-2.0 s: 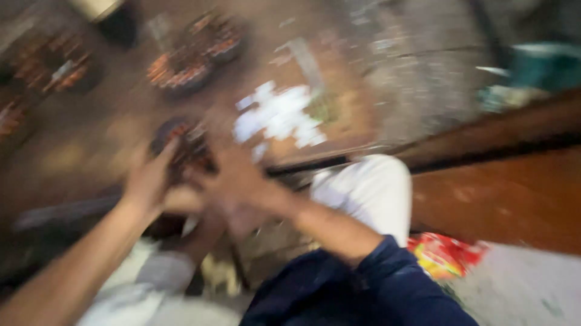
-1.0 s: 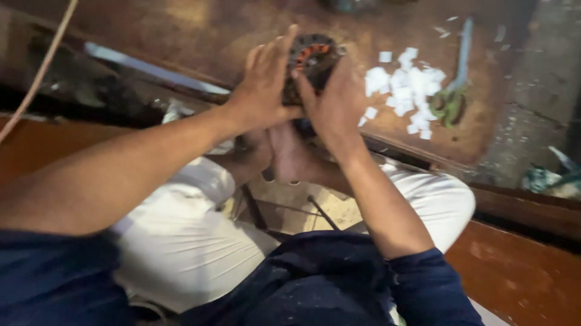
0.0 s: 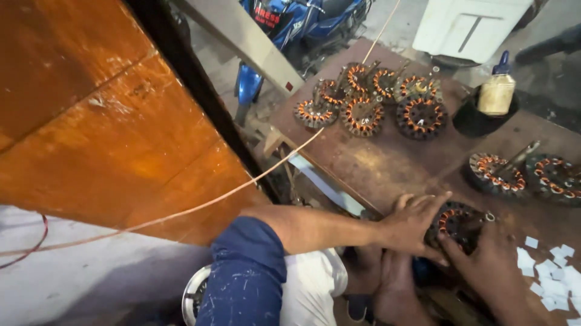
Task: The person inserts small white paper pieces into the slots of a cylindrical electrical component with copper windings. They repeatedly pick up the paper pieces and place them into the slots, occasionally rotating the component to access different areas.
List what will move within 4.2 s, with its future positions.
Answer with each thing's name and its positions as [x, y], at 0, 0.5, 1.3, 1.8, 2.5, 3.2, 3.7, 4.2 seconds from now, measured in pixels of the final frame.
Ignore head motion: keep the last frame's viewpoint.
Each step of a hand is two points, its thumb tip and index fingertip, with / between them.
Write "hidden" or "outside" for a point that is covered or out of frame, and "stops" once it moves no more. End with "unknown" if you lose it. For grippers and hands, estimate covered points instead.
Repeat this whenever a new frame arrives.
copper-wound stator with yellowish rim: [457, 230] [453, 223] [516, 251] [503, 249] outside [572, 283] [576, 289] outside
left hand: [442, 262]/[446, 192] [442, 262]/[445, 192] [542, 296]/[565, 230] [510, 253]/[518, 222] [549, 255]/[566, 225] [545, 222]/[536, 221] [483, 230]/[485, 229] [446, 152]/[424, 118]
right hand: [439, 237]/[476, 222] [436, 226]/[485, 220] [543, 246]/[523, 222] outside/[574, 275] outside outside/[575, 253] outside outside

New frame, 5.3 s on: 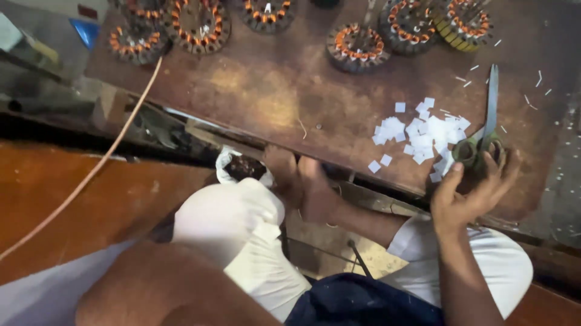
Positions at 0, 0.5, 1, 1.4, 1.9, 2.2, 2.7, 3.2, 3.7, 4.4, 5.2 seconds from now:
copper-wound stator with dark rim: [198, 24] [198, 24] [193, 16] [344, 136] [369, 124] [387, 142] [387, 141] [377, 137] [383, 139] [380, 138] [378, 144]
small white paper square: [374, 167] [374, 167] [374, 167] [374, 167] [388, 167] [396, 167] [394, 159] [388, 154] [400, 149] [396, 143] hidden
left hand: [317, 158]/[293, 75] outside outside [318, 75]/[322, 81] [339, 106]/[324, 65] [352, 127]/[362, 106] [356, 153]/[371, 129] [354, 147]/[374, 132] [354, 150]/[372, 135] [362, 146]/[373, 128] [373, 163]/[383, 133]
right hand: [460, 162]/[487, 152] [452, 169]/[472, 157] [439, 160]/[446, 154] [391, 175]/[396, 159] [392, 169]/[391, 162] [386, 163]/[388, 156] [378, 165]/[380, 160] [375, 161]/[379, 158] [385, 165]/[381, 154] [388, 161]/[384, 149] [387, 157]/[387, 148]

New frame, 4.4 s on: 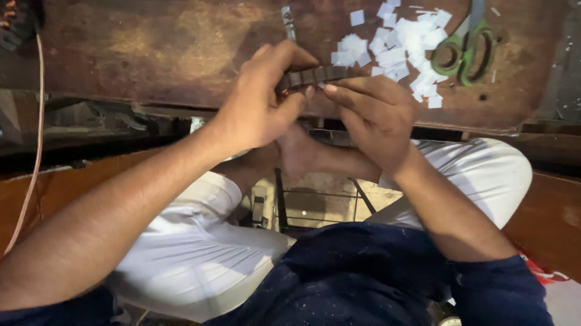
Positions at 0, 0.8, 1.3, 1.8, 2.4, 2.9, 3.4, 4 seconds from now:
copper-wound stator with dark rim: [311, 79] [314, 88] [315, 108] [305, 101] [302, 81] [300, 74] [304, 78] [309, 76]
small white paper square: [346, 89] [346, 89] [346, 89] [346, 89] [346, 89] [346, 89] [335, 83] [326, 81]
left hand: [303, 91]/[309, 64] [322, 109]/[321, 67] [305, 134]/[313, 96] [303, 118]/[301, 87] [289, 91]/[302, 66] [294, 88]/[295, 60] [306, 93]/[312, 57] [306, 85]/[310, 64]
right hand: [342, 100]/[329, 87] [337, 96]/[333, 86] [336, 120]/[339, 94] [319, 115]/[328, 85] [315, 91]/[315, 70] [356, 119]/[369, 80] [347, 96]/[348, 84] [343, 94]/[335, 80]

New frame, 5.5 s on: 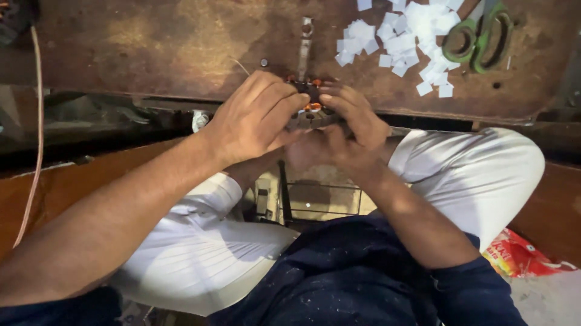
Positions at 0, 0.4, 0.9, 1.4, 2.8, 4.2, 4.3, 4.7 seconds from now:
copper-wound stator with dark rim: [307, 104] [309, 88] [313, 88] [309, 80] [305, 87] [306, 83] [308, 85] [305, 104]
small white paper square: hidden hidden hidden [379, 71] [326, 94] [318, 88] [313, 92] [316, 111]
left hand: [300, 133]/[302, 97] [300, 107]/[302, 70] [290, 102]/[315, 76] [292, 95]/[311, 65] [298, 99]/[304, 76] [298, 93]/[304, 72] [295, 97]/[306, 73] [312, 123]/[314, 88]
right hand: [329, 118]/[326, 95] [332, 100]/[339, 64] [330, 103]/[321, 77] [363, 120]/[382, 83] [339, 106]/[333, 97] [339, 104]/[324, 93] [338, 103]/[322, 89] [340, 109]/[352, 81]

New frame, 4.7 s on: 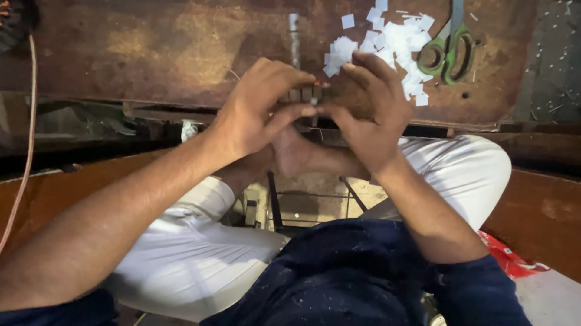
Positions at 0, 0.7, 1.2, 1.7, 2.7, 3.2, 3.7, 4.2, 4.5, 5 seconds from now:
copper-wound stator with dark rim: [302, 95] [301, 106] [308, 106] [310, 94] [311, 81] [309, 85] [313, 82] [320, 79] [317, 85] [320, 93]
small white paper square: hidden hidden hidden hidden [337, 96] [325, 97] [327, 89] [325, 86] hidden hidden
left hand: [309, 113]/[311, 79] [303, 137]/[298, 101] [292, 136]/[302, 99] [297, 116]/[308, 78] [311, 93]/[313, 56] [306, 97]/[319, 70] [311, 97]/[320, 66] [307, 92]/[317, 71] [312, 95]/[321, 68] [326, 116]/[327, 81]
right hand: [334, 101]/[346, 73] [317, 122]/[318, 99] [324, 116]/[324, 104] [337, 92]/[335, 89] [346, 104]/[349, 96] [339, 111]/[332, 101] [340, 100]/[336, 90] [343, 92]/[332, 84] [345, 94]/[333, 89] [344, 106]/[344, 98]

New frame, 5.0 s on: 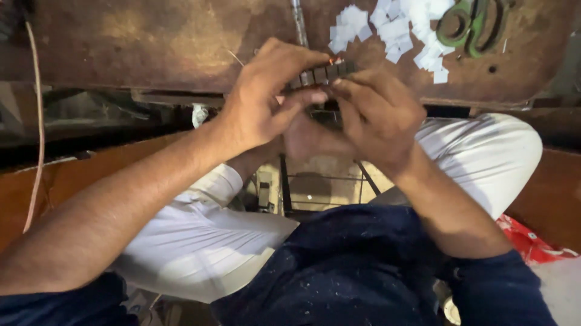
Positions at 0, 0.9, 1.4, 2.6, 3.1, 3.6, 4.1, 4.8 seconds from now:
copper-wound stator with dark rim: [316, 76] [312, 88] [308, 81] [297, 68] [294, 68] [304, 65] [299, 63] [306, 65]
small white paper square: hidden hidden hidden [326, 83] [313, 76] [314, 72] [313, 70] [316, 82]
left hand: [323, 101]/[322, 62] [310, 105]/[318, 71] [304, 96]/[309, 68] [297, 82]/[310, 48] [296, 83]/[309, 55] [293, 77]/[301, 55] [290, 76]/[305, 52] [297, 80]/[308, 48]
right hand: [344, 89]/[343, 80] [324, 102]/[328, 71] [320, 90]/[326, 47] [336, 92]/[334, 84] [335, 92]/[323, 80] [335, 86]/[319, 79] [319, 79]/[329, 64] [331, 87]/[320, 72]

